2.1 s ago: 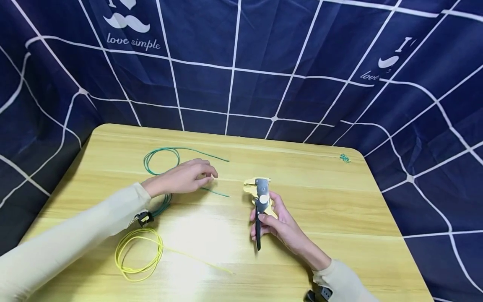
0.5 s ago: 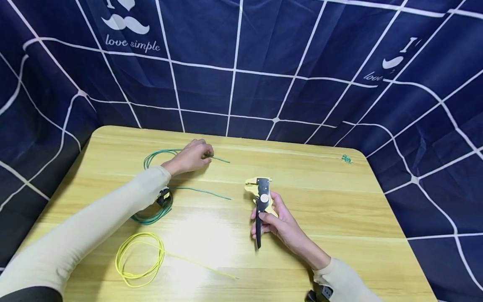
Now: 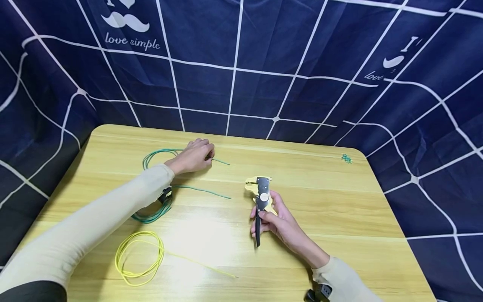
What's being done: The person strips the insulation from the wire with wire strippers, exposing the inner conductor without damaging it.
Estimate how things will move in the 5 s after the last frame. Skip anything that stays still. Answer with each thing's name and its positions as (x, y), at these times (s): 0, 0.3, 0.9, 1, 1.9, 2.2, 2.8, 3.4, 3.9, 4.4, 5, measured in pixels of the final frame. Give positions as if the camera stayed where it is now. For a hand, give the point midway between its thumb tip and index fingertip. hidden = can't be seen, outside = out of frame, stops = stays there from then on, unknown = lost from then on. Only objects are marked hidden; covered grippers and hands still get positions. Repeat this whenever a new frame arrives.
yellow and black wire stripper: (262, 200) (262, 200) (262, 191) (262, 189) (253, 176) (251, 174) (248, 174) stops
left hand: (215, 160) (217, 160) (225, 160) (226, 161) (229, 161) (230, 161) (231, 161) (232, 164) stops
right hand: (266, 203) (266, 203) (259, 201) (258, 199) (251, 189) (249, 187) (247, 188) (245, 189) stops

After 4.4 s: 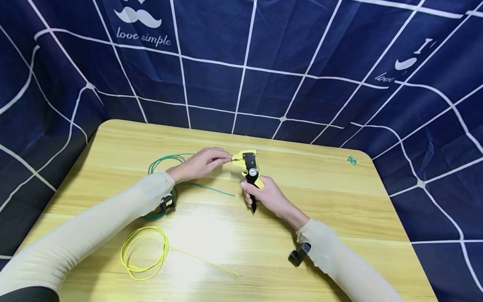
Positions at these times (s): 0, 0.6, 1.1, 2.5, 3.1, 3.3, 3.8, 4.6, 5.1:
yellow and black wire stripper: (252, 174) (251, 174) (251, 176) (254, 176) (253, 176) (254, 178) (259, 183) (273, 187) (285, 192)
left hand: (237, 161) (235, 164) (237, 165) (236, 168) (239, 165) (238, 165) (235, 161) (230, 166) (228, 167)
right hand: (249, 187) (249, 191) (249, 193) (250, 192) (248, 189) (249, 190) (260, 186) (281, 192) (296, 199)

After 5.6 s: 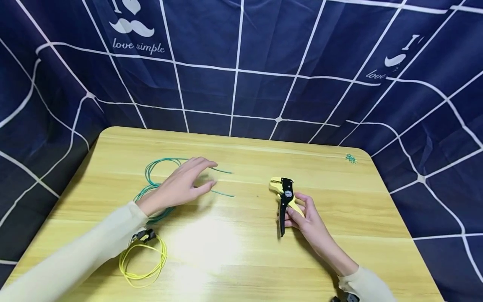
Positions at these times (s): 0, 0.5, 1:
left hand: (223, 175) (219, 165) (209, 168)
right hand: (299, 203) (303, 206) (308, 209)

